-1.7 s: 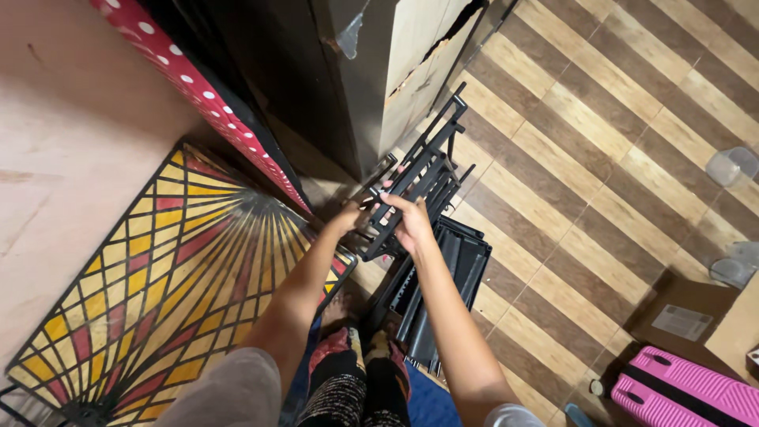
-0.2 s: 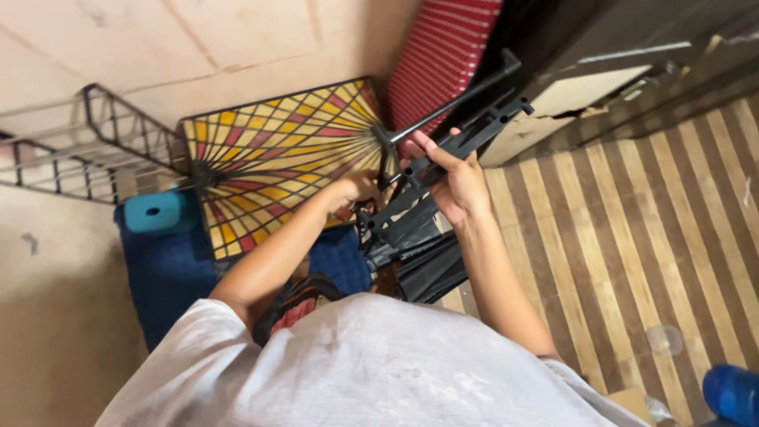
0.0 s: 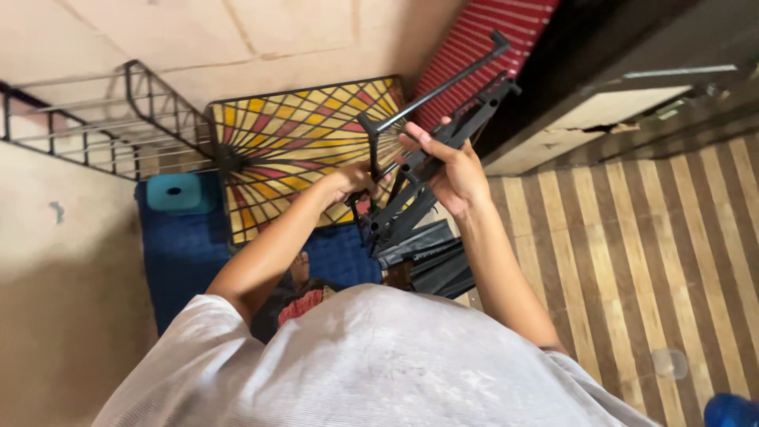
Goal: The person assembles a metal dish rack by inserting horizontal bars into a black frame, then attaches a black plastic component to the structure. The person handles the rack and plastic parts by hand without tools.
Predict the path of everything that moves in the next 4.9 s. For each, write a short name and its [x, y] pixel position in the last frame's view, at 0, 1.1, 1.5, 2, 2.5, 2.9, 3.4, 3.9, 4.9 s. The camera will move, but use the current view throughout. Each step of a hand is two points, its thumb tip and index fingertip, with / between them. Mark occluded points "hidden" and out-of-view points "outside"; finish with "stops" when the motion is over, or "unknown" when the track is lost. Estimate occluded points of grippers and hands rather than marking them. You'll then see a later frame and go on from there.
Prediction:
black ladder-shaped rack side frame: [429, 176] [323, 55] [335, 20] outside outside stops
black ladder-shaped rack side frame: [425, 187] [368, 81] [373, 49] [356, 31] [357, 36] [359, 30] outside stops
black H-shaped frame of long bars: [370, 202] [244, 65] [251, 62] [251, 66] [252, 71] [252, 65] [217, 63] [228, 81] [375, 115]
black bar with hinged end brackets: [377, 154] [209, 88] [216, 107] [221, 112] [217, 117] [216, 113] [199, 101] [223, 85] [272, 43]
narrow black rail with hooks: hidden [249, 59] hidden hidden hidden hidden hidden [250, 128] [372, 134]
left hand: [379, 193]/[387, 179] [231, 114]/[231, 110] [244, 126]/[244, 121] [248, 129]/[246, 122] [246, 138]/[245, 130] [241, 132]/[241, 125] [215, 102]/[224, 114] [234, 78]/[245, 90] [270, 28]/[280, 36]
right hand: [428, 137]/[444, 117] [366, 1]/outside outside outside outside outside [235, 132]/[223, 110] [252, 136]/[257, 115] [392, 55]/[395, 34]

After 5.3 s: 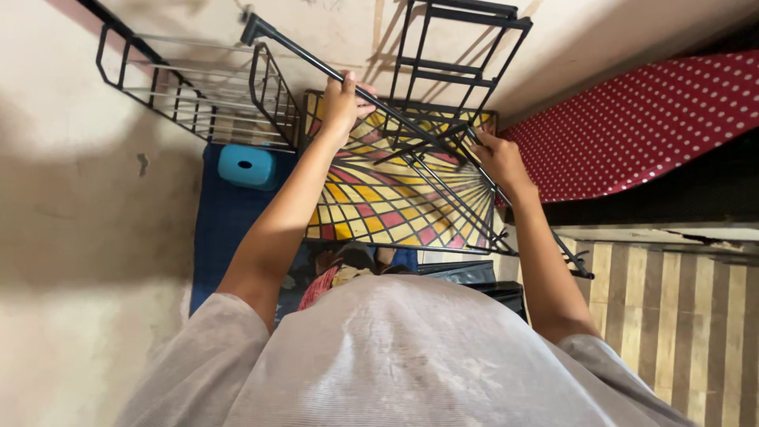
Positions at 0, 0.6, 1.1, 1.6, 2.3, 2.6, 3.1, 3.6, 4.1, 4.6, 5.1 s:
black H-shaped frame of long bars: [480, 202] [483, 172] [474, 162] [475, 178] [438, 110] [421, 111] [406, 104] [406, 89] [402, 89] [422, 78] [422, 78]
black bar with hinged end brackets: [356, 93] [338, 104] [326, 101] [313, 118] [331, 134] [359, 121] [363, 128] [366, 140] [377, 146] [420, 123] [462, 65]
narrow black rail with hooks: [451, 202] [448, 168] [445, 171] [452, 180] [433, 121] [425, 151] [420, 132] [410, 128] [414, 125] [424, 126] [437, 129]
left hand: [350, 73]/[354, 76] [331, 81]/[332, 82] [324, 84]/[325, 86] [305, 100]/[305, 99] [337, 123]/[335, 122] [369, 118]/[368, 119] [375, 124]/[370, 125] [377, 139]/[371, 143] [387, 146]/[380, 147] [422, 138]/[411, 126] [468, 64]/[479, 10]
right hand: [474, 146]/[478, 128] [464, 129]/[465, 115] [455, 126]/[457, 114] [452, 127]/[454, 115] [473, 92]/[473, 68] [478, 76]/[481, 64] [474, 81]/[471, 84] [476, 71]/[471, 74] [461, 73]/[476, 63] [433, 82]/[438, 62] [476, 67]/[478, 27]

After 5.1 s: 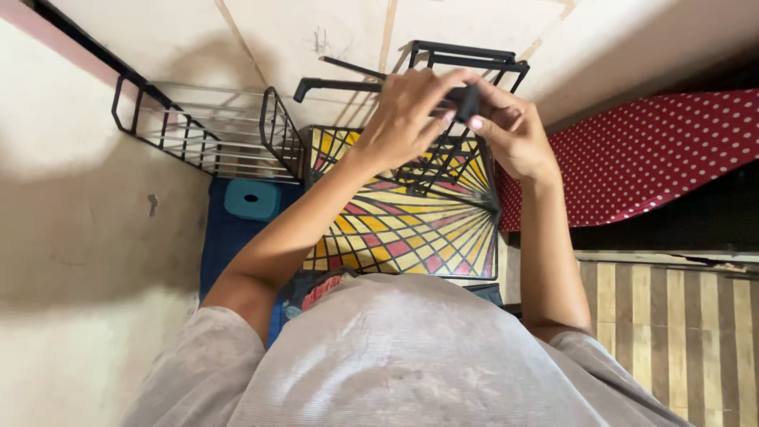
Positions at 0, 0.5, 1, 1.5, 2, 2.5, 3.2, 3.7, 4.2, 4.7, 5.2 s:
black bar with hinged end brackets: [451, 119] [450, 112] [438, 127] [437, 196] [442, 176] [438, 135] [405, 137] [426, 165] [379, 194] [328, 228] [315, 236]
left hand: [458, 116]/[467, 65] [462, 108]/[457, 82] [451, 134]/[435, 119] [417, 217]/[411, 200] [440, 193]/[436, 186] [451, 116]/[443, 122] [436, 97]/[432, 104] [425, 106]/[438, 94] [388, 199]/[382, 183] [321, 200]/[319, 197] [309, 209]/[304, 208]
right hand: [466, 122]/[466, 81] [464, 102]/[464, 91] [512, 78]/[509, 94] [646, 79]/[621, 80] [461, 176]/[458, 164] [436, 150]/[444, 141] [465, 123]/[479, 138] [441, 116]/[453, 92] [392, 151]/[397, 139] [320, 227]/[323, 215] [312, 236]/[309, 230]

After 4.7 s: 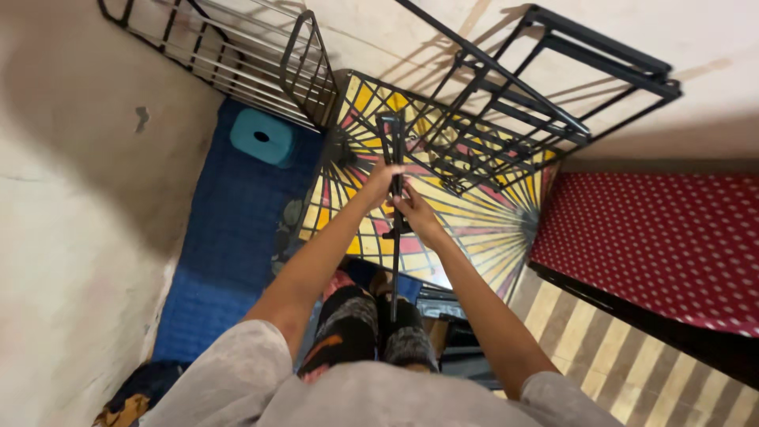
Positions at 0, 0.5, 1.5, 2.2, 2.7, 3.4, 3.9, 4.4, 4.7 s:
black H-shaped frame of long bars: [474, 113] [474, 113] [469, 110] [498, 162] [475, 171] [462, 183] [460, 196] [438, 194] [420, 200]
black bar with hinged end brackets: [396, 196] [370, 182] [394, 187] stops
narrow black rail with hooks: [498, 160] [498, 160] [499, 160] [545, 192] [560, 212] [581, 253] [576, 283] [571, 300] [578, 284]
left hand: [401, 165]/[398, 159] [374, 161]/[368, 157] [427, 156]/[413, 128] [530, 163]/[550, 135] [534, 172]/[551, 159] [528, 172]/[519, 160] [538, 197]/[534, 185] [539, 210]/[522, 193] [532, 198]/[506, 193]
right hand: [395, 198]/[398, 183] [370, 192]/[367, 184] [544, 134]/[577, 130] [592, 173]/[578, 167] [601, 178]/[593, 168] [595, 193]/[609, 160] [547, 213]/[549, 192] [547, 213]/[553, 198] [596, 212]/[605, 202]

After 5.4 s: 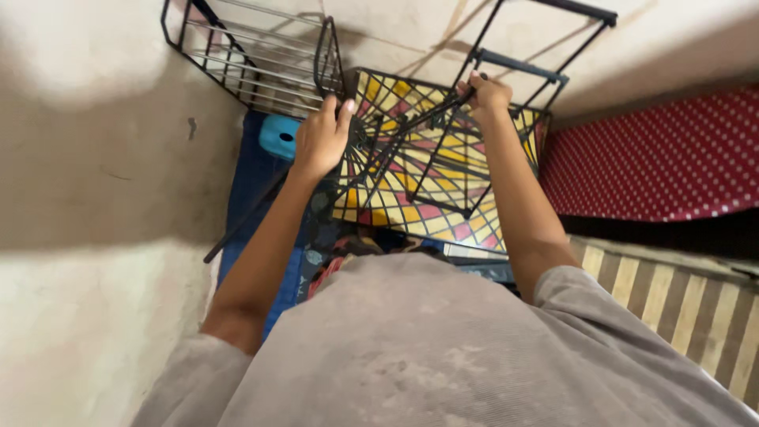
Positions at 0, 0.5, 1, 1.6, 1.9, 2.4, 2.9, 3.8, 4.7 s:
black H-shaped frame of long bars: [314, 178] [292, 142] [304, 93] [292, 97] [289, 95] [361, 98] [411, 84] [413, 75] [392, 77]
narrow black rail with hooks: [425, 121] [416, 50] [398, 5] [398, 17] [398, 17] [398, 17] [398, 17] [398, 17] [420, 50]
left hand: [352, 103]/[338, 110] [315, 98]/[315, 105] [322, 82]/[329, 89] outside outside outside [323, 58]/[307, 42] [387, 45]/[400, 11] [389, 50]/[403, 37]
right hand: [474, 70]/[474, 73] [463, 36]/[459, 39] [442, 10]/[438, 13] [447, 63]/[459, 61] [451, 73]/[458, 68] [521, 62]/[511, 60] [519, 60]/[520, 48] [420, 46]/[418, 30] [438, 40]/[440, 10]

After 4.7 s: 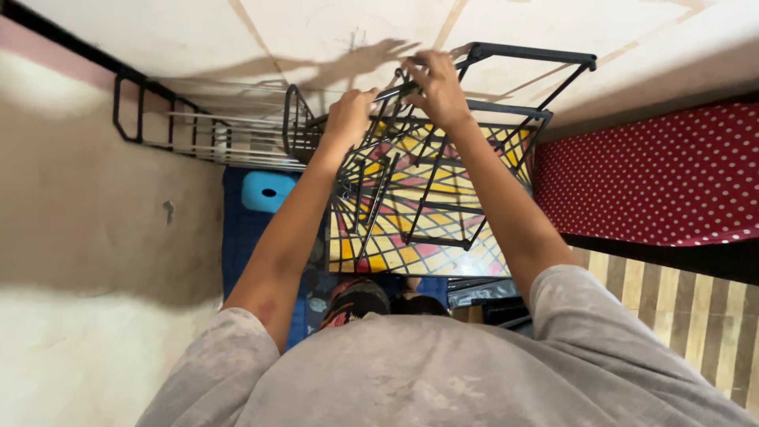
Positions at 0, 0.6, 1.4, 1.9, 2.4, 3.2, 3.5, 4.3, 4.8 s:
black ladder-shaped rack side frame: [508, 109] [539, 128] [547, 132] [550, 132] [557, 128] [526, 187] [531, 202] [500, 268] [474, 281]
black ladder-shaped rack side frame: [468, 184] [468, 184] [468, 184] [468, 184] [468, 184] [468, 184] [510, 251] [595, 281] [567, 285]
black H-shaped frame of long bars: [374, 136] [368, 138] [394, 122] [394, 131] [382, 137] stops
narrow black rail with hooks: [397, 107] [417, 105] stops
left hand: [368, 105]/[379, 91] [354, 130]/[356, 118] [402, 89]/[399, 65] [431, 105]/[450, 87] [445, 112]/[460, 82] [464, 193]/[467, 174] [495, 210]/[489, 197] [466, 273]/[462, 268] [454, 304]/[447, 294]
right hand: [413, 92]/[411, 66] [533, 70]/[528, 56] [531, 102]/[532, 88] [531, 109]/[528, 96] [525, 119]/[524, 106] [509, 190]/[557, 184] [484, 235]/[506, 212] [603, 304]/[620, 293] [575, 307]/[588, 301]

